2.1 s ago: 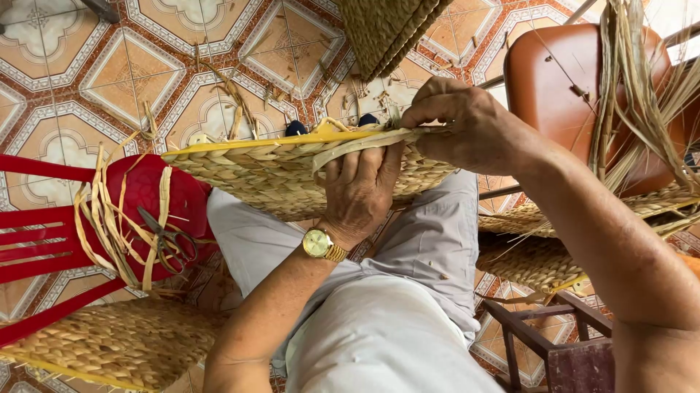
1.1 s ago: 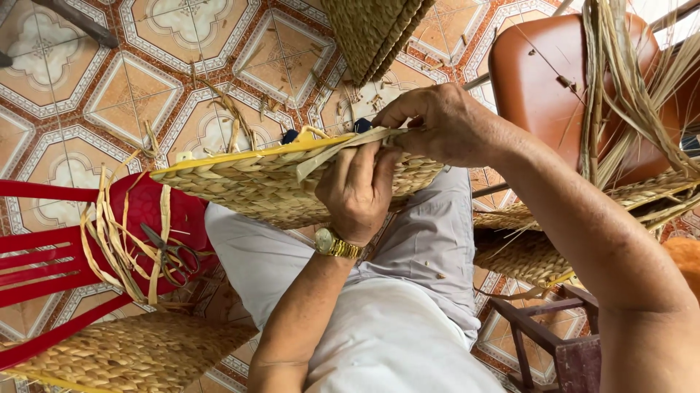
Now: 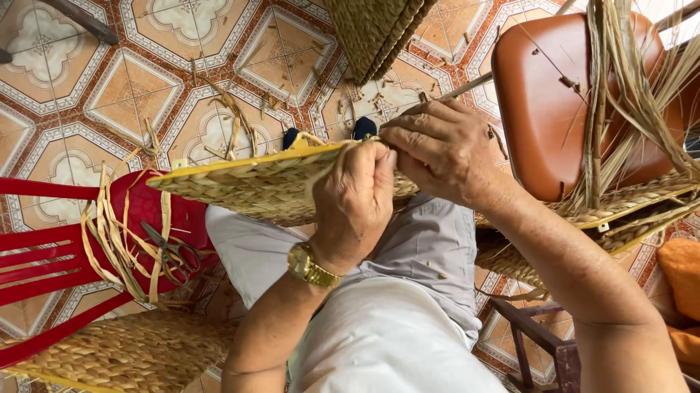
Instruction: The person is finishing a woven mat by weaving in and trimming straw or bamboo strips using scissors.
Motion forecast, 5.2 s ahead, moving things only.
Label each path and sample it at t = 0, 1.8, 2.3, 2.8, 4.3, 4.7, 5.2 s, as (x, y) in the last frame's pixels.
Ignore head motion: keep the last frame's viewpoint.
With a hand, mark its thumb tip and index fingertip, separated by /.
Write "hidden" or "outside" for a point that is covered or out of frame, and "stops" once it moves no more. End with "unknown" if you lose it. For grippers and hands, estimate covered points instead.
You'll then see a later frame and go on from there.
woven straw mat with yellow frame: (297, 183) (316, 184) (304, 188) (318, 185) (318, 181) (316, 181) (319, 187)
long pale straw strip: (328, 169) (224, 53) (310, 33) (467, 39) (478, 23) (483, 26) (423, 48)
left hand: (392, 152)/(380, 154) (177, 22)/(173, 37) (174, 32)/(166, 31) outside/(353, 16) (408, 41)/(394, 59) (403, 68)/(387, 76) (369, 98)/(361, 80)
right hand: (391, 142)/(389, 130) (381, 152)/(389, 144) (378, 156)/(386, 147) (385, 151)/(389, 141) (385, 144)/(395, 134) (384, 144)/(396, 132) (385, 141)/(390, 130)

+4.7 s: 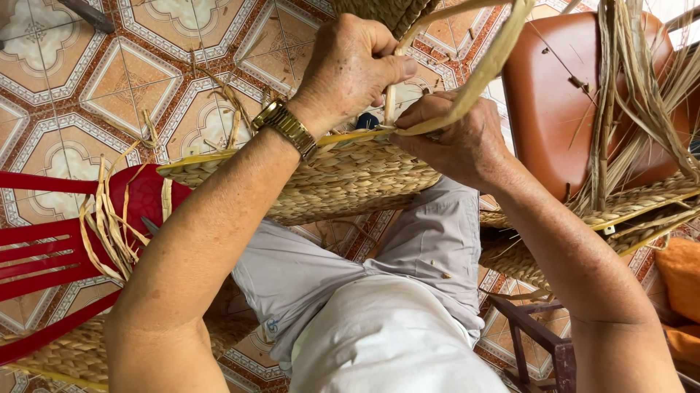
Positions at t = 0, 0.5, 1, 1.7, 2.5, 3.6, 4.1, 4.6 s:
woven straw mat with yellow frame: (326, 177) (329, 183) (321, 178) (320, 178) (361, 193) (333, 173) stops
long pale straw strip: (503, 22) (441, 43) (409, 186) (372, 232) (354, 171) (396, 35) (417, 20) (411, 30)
left hand: (419, 63)/(402, 71) (383, 93)/(375, 74) (406, 283)/(411, 285) (385, 177)/(386, 189) (345, 108)/(366, 63) outside outside outside
right hand: (396, 140)/(408, 128) (399, 137)/(404, 126) (401, 115)/(412, 120) (410, 127)/(418, 121) (397, 146)/(402, 130) (386, 128)/(396, 121) (381, 130)/(393, 122) (384, 125)/(398, 115)

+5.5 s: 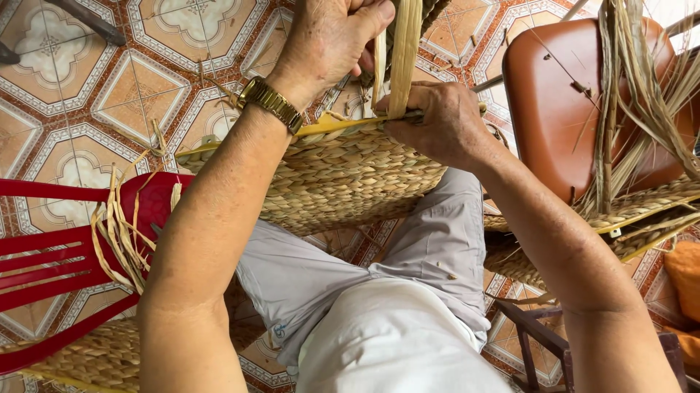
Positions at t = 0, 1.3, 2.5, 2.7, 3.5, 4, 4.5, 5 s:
long pale straw strip: (405, 44) (387, 32) (380, 253) (404, 259) (362, 203) (352, 192) (375, 220) (358, 61)
left hand: (388, 6)/(386, 22) (380, 142)/(377, 134) (361, 374)/(364, 362) (368, 273)/(365, 235) (367, 185)/(375, 193) (346, 194)/(346, 194) (372, 237)/(367, 213) outside/(335, 6)
right hand: (390, 127)/(383, 109) (395, 117)/(398, 124) (400, 111)/(403, 84) (402, 116)/(408, 111) (403, 146)/(408, 120) (399, 147)/(404, 134) (395, 135)/(400, 132) (382, 137)/(396, 136)

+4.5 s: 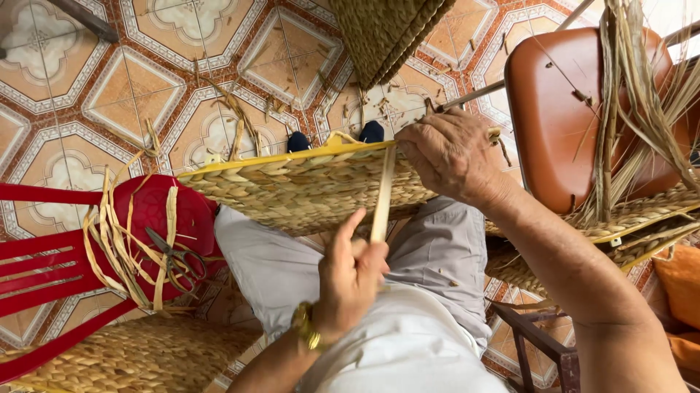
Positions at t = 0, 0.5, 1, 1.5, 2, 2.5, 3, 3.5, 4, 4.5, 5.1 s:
woven straw mat with yellow frame: (326, 186) (332, 183) (335, 181) (333, 182) (334, 182) (336, 181) (359, 178) (331, 178) (326, 189) (339, 186) (339, 190)
long pale straw strip: (380, 224) (370, 64) (368, 45) (374, 47) (381, 68) (388, 76) (383, 67) (381, 149) (340, 210) (343, 225) (336, 233)
left hand: (377, 242)/(371, 217) outside/(347, 7) outside/(334, 16) outside/(347, 25) (378, 39)/(380, 54) (389, 58)/(381, 79) (357, 138)/(357, 118) (361, 230)/(359, 234) (313, 277)/(310, 268) (345, 161)/(343, 145) (321, 164)/(321, 137)
right hand: (402, 138)/(407, 135) (388, 140)/(403, 140) (383, 143)/(398, 140) (383, 146)/(396, 141) (384, 142)/(403, 134) (385, 139)/(394, 119) (384, 143)/(387, 133) (398, 117)/(414, 131) (385, 147)/(388, 141) (387, 155)/(400, 141) (350, 157)/(345, 146)

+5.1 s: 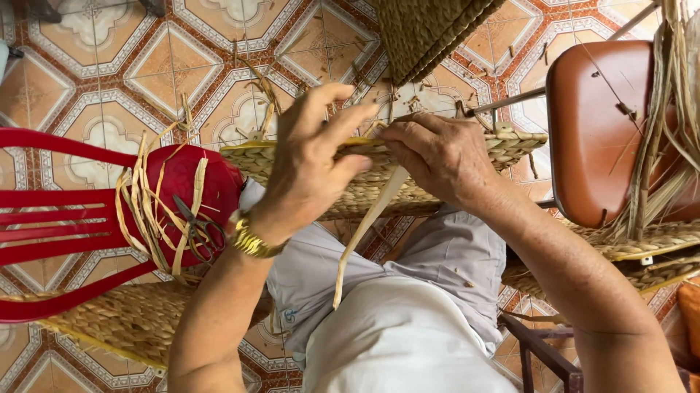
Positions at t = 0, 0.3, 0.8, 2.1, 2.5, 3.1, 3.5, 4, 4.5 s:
long pale straw strip: (366, 221) (367, 217) (369, 216) (421, 66) (421, 57) (422, 45) (421, 42) (433, 71) (433, 81)
left hand: (361, 149)/(367, 120) (357, 150)/(360, 132) (350, 149)/(341, 127) (416, 52)/(428, 51) unknown
right hand: (389, 145)/(387, 133) (378, 149)/(378, 135) (381, 147)/(384, 137) (424, 140)/(432, 134) (422, 133)/(433, 127) (422, 138)/(434, 134) (418, 140)/(432, 134) (420, 140)/(435, 123) (424, 140)/(426, 131)

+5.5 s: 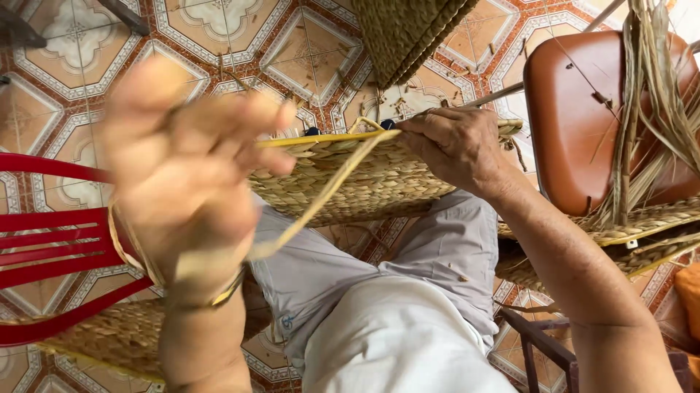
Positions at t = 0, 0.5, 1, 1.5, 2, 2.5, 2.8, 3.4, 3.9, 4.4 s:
long pale straw strip: (323, 196) (363, 72) (368, 48) (382, 55) (385, 70) (387, 73) (388, 79) (384, 81) (385, 89) (380, 163)
left hand: (237, 202)/(167, 68) (354, 30)/(349, 26) outside (402, 10)/(392, 18) (408, 50)/(389, 54) (409, 51)/(392, 44) (409, 62)/(395, 61) (378, 142)/(379, 136) (375, 144)/(378, 138) (393, 246)/(389, 252)
right hand: (401, 139)/(402, 126) (404, 136)/(405, 128) (398, 135)/(401, 127) (384, 147)/(397, 137) (388, 140)/(394, 110) (389, 147)/(399, 92) (391, 144)/(403, 138) (394, 143)/(398, 130) (397, 126)/(398, 135) (394, 120)/(402, 127)

